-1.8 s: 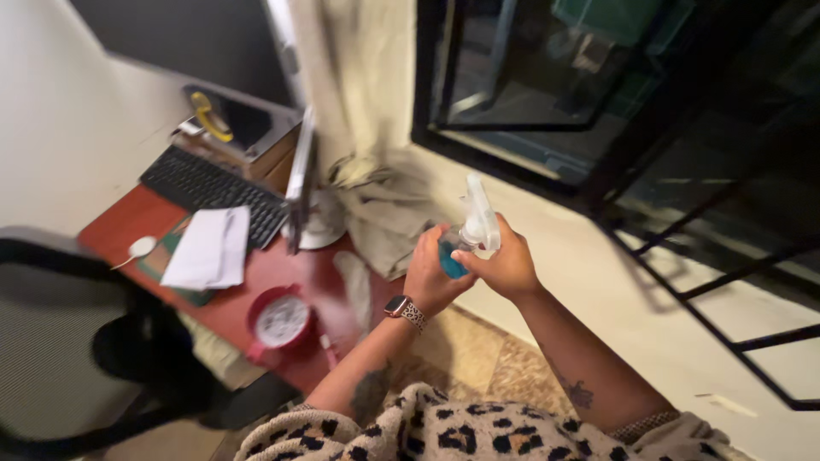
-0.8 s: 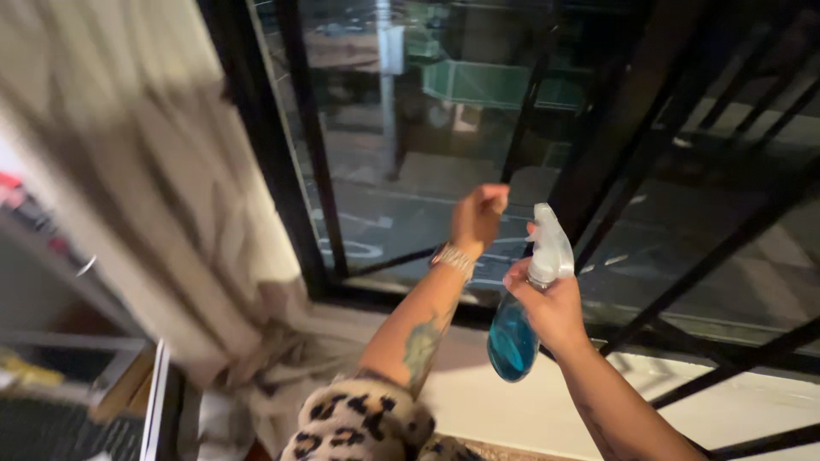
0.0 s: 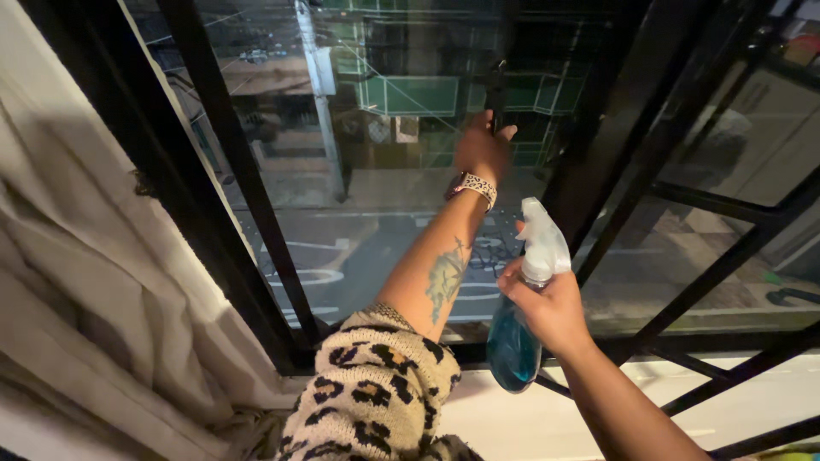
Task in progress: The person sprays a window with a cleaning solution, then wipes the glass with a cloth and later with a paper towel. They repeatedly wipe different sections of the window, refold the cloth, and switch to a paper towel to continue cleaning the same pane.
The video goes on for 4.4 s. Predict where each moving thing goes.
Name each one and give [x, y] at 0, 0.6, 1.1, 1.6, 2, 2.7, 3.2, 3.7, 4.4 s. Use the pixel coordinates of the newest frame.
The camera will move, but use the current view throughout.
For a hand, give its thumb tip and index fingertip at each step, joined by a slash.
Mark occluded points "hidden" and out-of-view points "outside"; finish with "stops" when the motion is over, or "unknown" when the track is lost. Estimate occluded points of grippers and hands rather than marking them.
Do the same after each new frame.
spray bottle with blue liquid: [525, 307] [549, 317] [555, 309] [564, 308] [566, 315] [596, 328] [636, 295] [475, 267] [534, 280]
black-framed casement window: [365, 141] [400, 163] [432, 179] [440, 191] [427, 187] [452, 186] stops
left hand: [511, 127]/[489, 116] [528, 154]/[520, 146] [504, 167]/[500, 165] [549, 162]/[502, 150] [544, 193]/[499, 166] [554, 299]/[542, 260] [760, 441]/[610, 212] [592, 385]/[358, 172] [646, 436]/[485, 181]
right hand: [498, 280]/[502, 270] [516, 288]/[521, 283] [524, 278]/[529, 274] [528, 271]/[535, 267] [530, 278]/[537, 274] [552, 283]/[560, 253] [555, 197]/[594, 90] [369, 139]/[379, 52] [473, 135]/[508, 66]

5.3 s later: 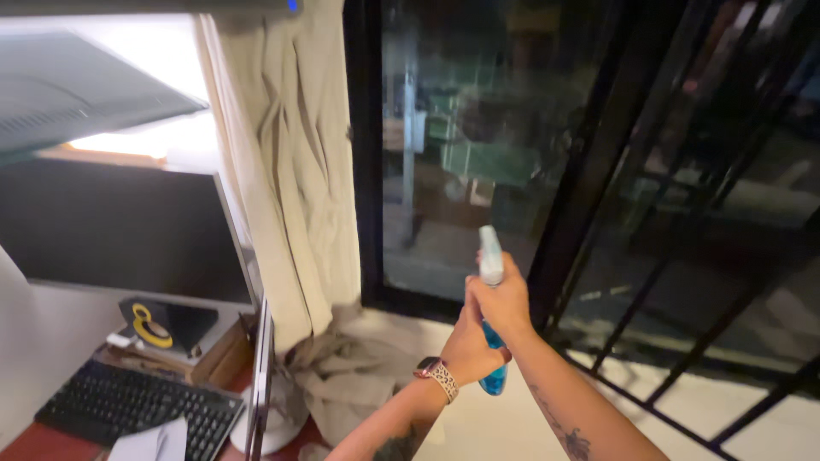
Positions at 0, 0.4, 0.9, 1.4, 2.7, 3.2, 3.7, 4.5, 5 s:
spray bottle with blue liquid: [492, 318] [493, 367] [485, 389] [444, 437] outside [325, 457] outside stops
white cleaning cloth: hidden outside outside outside outside [389, 460] outside outside outside
left hand: [512, 349]/[487, 282] [521, 388]/[481, 333] [509, 421]/[466, 356] [470, 460]/[408, 413] outside outside/[306, 440] outside outside outside
right hand: [476, 277]/[483, 255] [471, 336]/[480, 314] [470, 375]/[480, 345] [419, 452]/[434, 414] outside/[368, 459] [407, 460]/[394, 437] outside outside outside

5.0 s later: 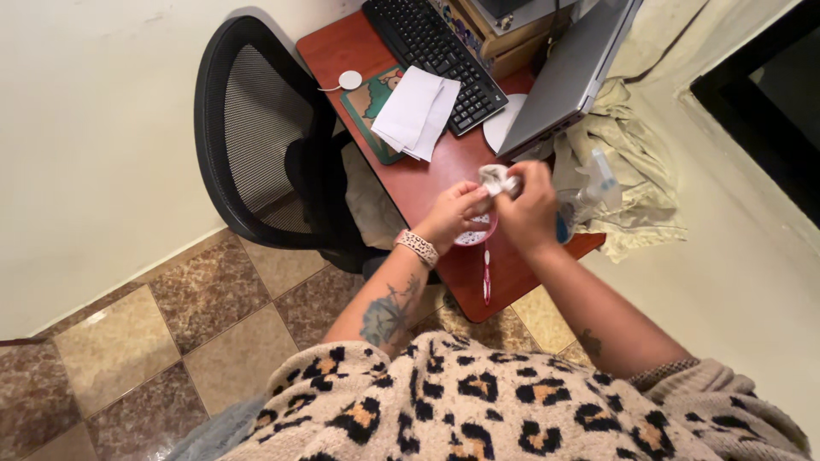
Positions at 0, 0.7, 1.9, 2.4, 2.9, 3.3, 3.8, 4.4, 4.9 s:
white cleaning cloth: [498, 182] [480, 191] [470, 198] [484, 208] [488, 196] [488, 197] [481, 200] [488, 206] [583, 222]
left hand: [489, 192]/[486, 190] [491, 207]/[488, 199] [470, 195]/[467, 196] [491, 217]/[485, 221] [478, 187]/[476, 187] [481, 185]/[476, 187] [475, 192]/[468, 194] [472, 227]/[472, 183] [573, 219]/[571, 216]
right hand: [499, 185]/[512, 179] [488, 186]/[491, 178] [483, 209]/[472, 180] [481, 203]/[487, 192] [486, 190]/[495, 195] [487, 191]/[486, 197] [484, 205]/[485, 198] [502, 207]/[497, 196] [596, 229]/[593, 212]

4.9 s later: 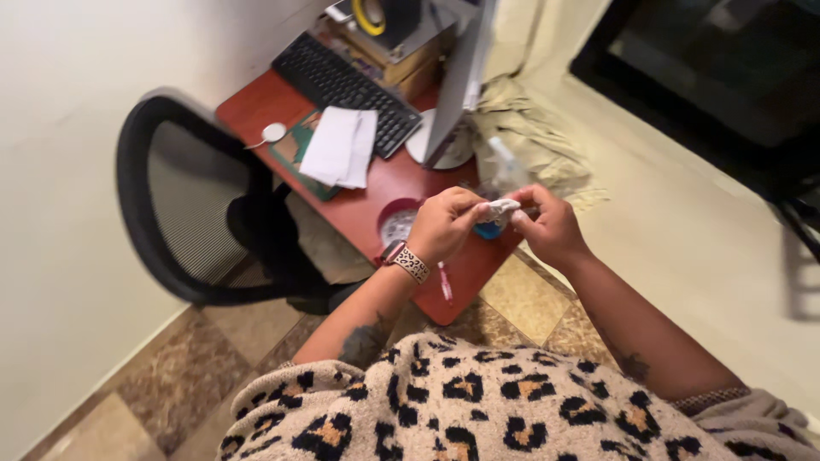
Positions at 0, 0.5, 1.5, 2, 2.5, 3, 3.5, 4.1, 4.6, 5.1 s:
white cleaning cloth: [501, 210] [607, 205] [704, 231] [694, 216] [660, 200] [683, 200] [722, 216] [721, 212] [739, 209] [730, 200]
left hand: [489, 209]/[489, 208] [595, 179]/[597, 179] [745, 218]/[734, 155] [708, 168]/[708, 173] [672, 163]/[670, 163] [656, 158]/[650, 141] [669, 181]/[674, 185] [716, 193]/[684, 148] [708, 191]/[699, 145] [707, 159]/[691, 165]
right hand: [515, 214]/[509, 199] [639, 217]/[645, 203] [730, 189]/[725, 181] [702, 225]/[694, 192] [753, 202]/[733, 192] [766, 210]/[755, 208] [781, 224]/[788, 183] [789, 215]/[802, 187] [790, 213]/[814, 183] [816, 183]/[811, 187]

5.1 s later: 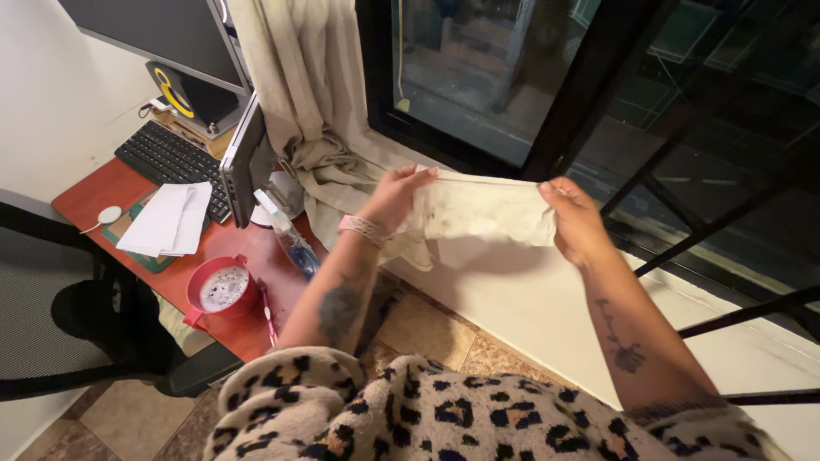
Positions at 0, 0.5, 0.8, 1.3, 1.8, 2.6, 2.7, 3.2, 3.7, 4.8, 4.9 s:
white cleaning cloth: [480, 211] [501, 157] outside outside outside outside outside outside outside hidden outside
left hand: [442, 180]/[436, 187] [518, 198]/[535, 185] [536, 36]/outside outside outside outside outside outside outside outside outside
right hand: [541, 188]/[540, 192] [521, 147]/[511, 155] outside outside outside outside outside outside outside unknown

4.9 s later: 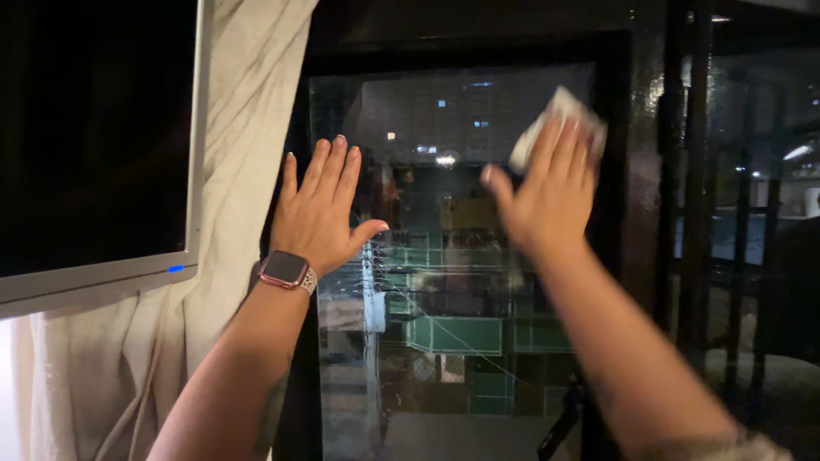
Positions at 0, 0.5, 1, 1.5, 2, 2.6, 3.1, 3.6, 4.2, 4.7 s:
white cleaning cloth: [559, 132] [563, 94] [497, 89] [346, 94] [361, 187] [423, 138] [464, 135] [473, 288] [554, 195] [555, 259]
left hand: [389, 224]/[357, 149] [386, 223]/[356, 153] [380, 216]/[351, 151] [379, 214]/[341, 143] [384, 234]/[344, 162] [392, 259]/[355, 184] [394, 281]/[362, 207] [399, 286]/[371, 214] [399, 304]/[379, 230] [397, 313]/[381, 244]
right hand: [485, 174]/[554, 122] [490, 141]/[550, 81] [426, 140]/[477, 68] [322, 135]/[315, 85] [344, 263]/[323, 214] [385, 217]/[393, 125] [428, 225]/[424, 152] [442, 371]/[432, 287] [490, 238]/[539, 176] [491, 304]/[536, 246]

